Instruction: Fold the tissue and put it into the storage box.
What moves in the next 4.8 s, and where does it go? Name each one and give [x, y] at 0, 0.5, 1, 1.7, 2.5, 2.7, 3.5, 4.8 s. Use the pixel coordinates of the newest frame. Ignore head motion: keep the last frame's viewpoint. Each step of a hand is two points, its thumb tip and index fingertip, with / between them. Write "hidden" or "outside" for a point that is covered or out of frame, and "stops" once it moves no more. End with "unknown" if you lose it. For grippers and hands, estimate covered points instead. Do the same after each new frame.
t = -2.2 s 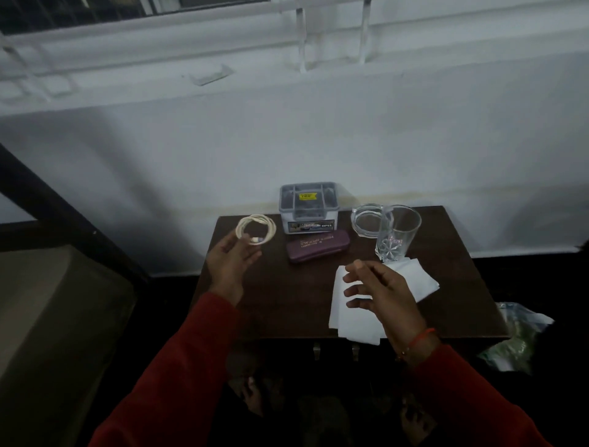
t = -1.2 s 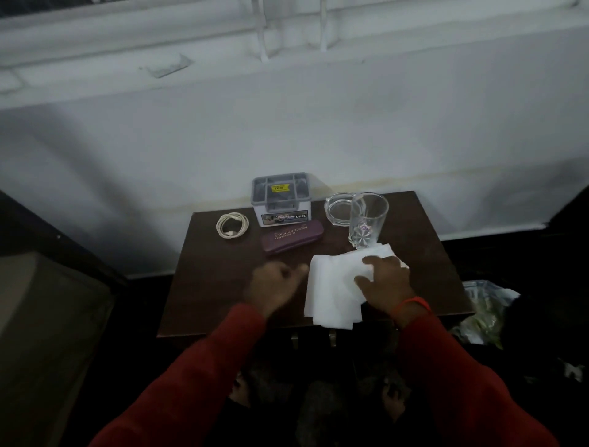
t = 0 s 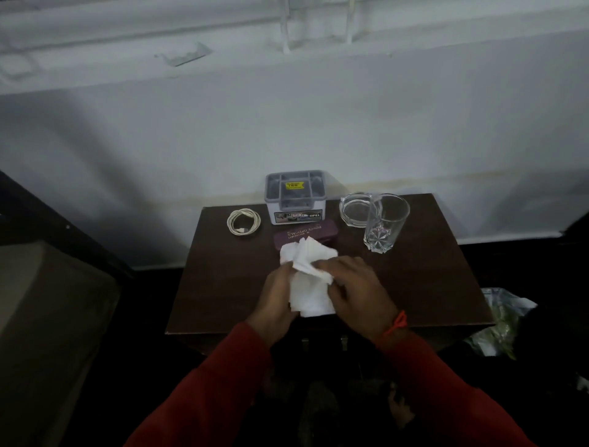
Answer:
stack of white tissues: [308, 277] [319, 267] [313, 270] [285, 253] [275, 249] [276, 250] [281, 260] [271, 255]
folded white tissue: hidden hidden [347, 253] [310, 244] [294, 170] [295, 178] [225, 177] [225, 177]
folded white tissue: hidden hidden hidden hidden hidden hidden [246, 239] [267, 159]
left hand: [298, 268]/[312, 263] [307, 260]/[315, 255] [310, 266]/[313, 258] [286, 249]/[284, 243] [275, 242]/[274, 237] [276, 243]/[276, 238] [285, 238]/[285, 237] [273, 233]/[276, 235]
right hand: [333, 287]/[314, 264] [333, 263]/[337, 253] [358, 248]/[354, 245] [338, 254]/[340, 245] [336, 170]/[333, 153] [335, 179]/[331, 164] [279, 212]/[276, 210] [310, 150]/[310, 141]

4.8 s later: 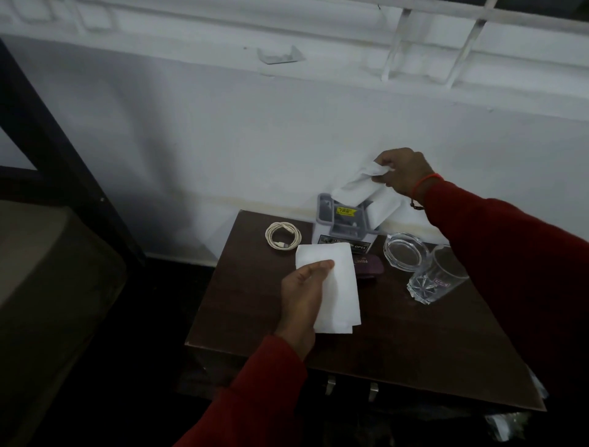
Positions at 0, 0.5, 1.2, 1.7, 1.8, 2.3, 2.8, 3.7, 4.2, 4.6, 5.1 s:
stack of white tissues: [333, 287] [335, 288] [337, 289] [337, 290] [337, 290] [349, 279] [354, 255] [348, 234] [348, 236] [339, 246] [327, 233]
folded white tissue: [359, 186] [354, 190] [349, 193] stops
left hand: [332, 262]/[334, 264] [335, 262]/[337, 266] [337, 265]/[339, 266] [337, 265]/[339, 267] [337, 265]/[340, 265] [342, 276]/[346, 275] [344, 267]/[338, 259] [317, 253]/[316, 240] [324, 236]/[323, 230] [314, 242]/[317, 232] [313, 239]/[316, 233]
right hand: [377, 181]/[377, 172] [367, 181]/[365, 178] [361, 189]/[352, 182] [361, 192]/[352, 187] [359, 199]/[353, 184] [341, 251]/[345, 247] [355, 231]/[354, 227] [370, 212]/[357, 215] [357, 210]/[355, 217] [351, 229]/[343, 226] [349, 233]/[344, 211]

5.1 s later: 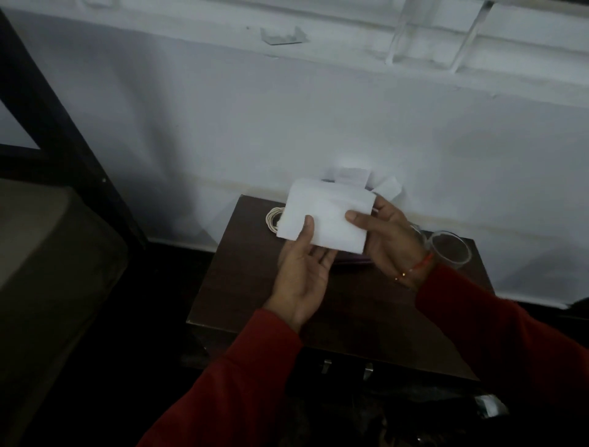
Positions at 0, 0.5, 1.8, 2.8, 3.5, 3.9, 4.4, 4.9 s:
stack of white tissues: [327, 216] [322, 240] [316, 237] [316, 247] [337, 226] [350, 174] [343, 180] [325, 189]
left hand: [313, 221]/[316, 217] [320, 217]/[320, 208] [308, 217]/[327, 217] [314, 221]/[314, 217] [314, 226]/[310, 220] [301, 229]/[301, 227] [306, 232]/[310, 230] [310, 234]/[315, 232]
right hand: [348, 215]/[344, 194] [328, 221]/[317, 218] [319, 233]/[330, 211] [330, 245]/[320, 241] [355, 215]/[353, 209] [368, 157]/[373, 156] [359, 164]/[368, 155] [320, 168]/[331, 177]

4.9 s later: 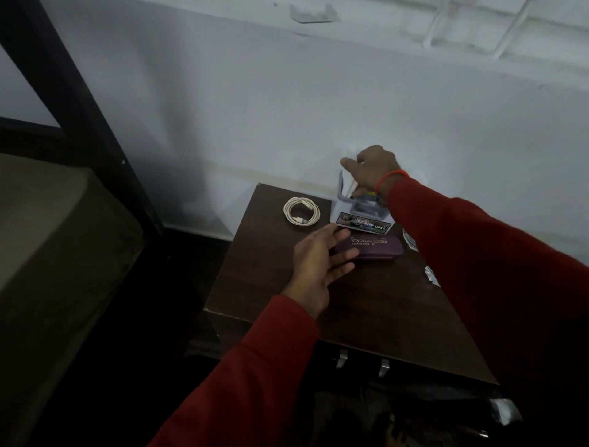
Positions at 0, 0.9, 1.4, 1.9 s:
clear drinking glass: [433, 275] [433, 275] [513, 232] [450, 221]
left hand: [334, 226]/[338, 225] [352, 232]/[353, 229] [351, 242]/[355, 239] [351, 245]/[355, 242]
right hand: [344, 158]/[354, 168] [472, 238]/[527, 214] [488, 225]/[530, 209] [430, 215]/[465, 197]

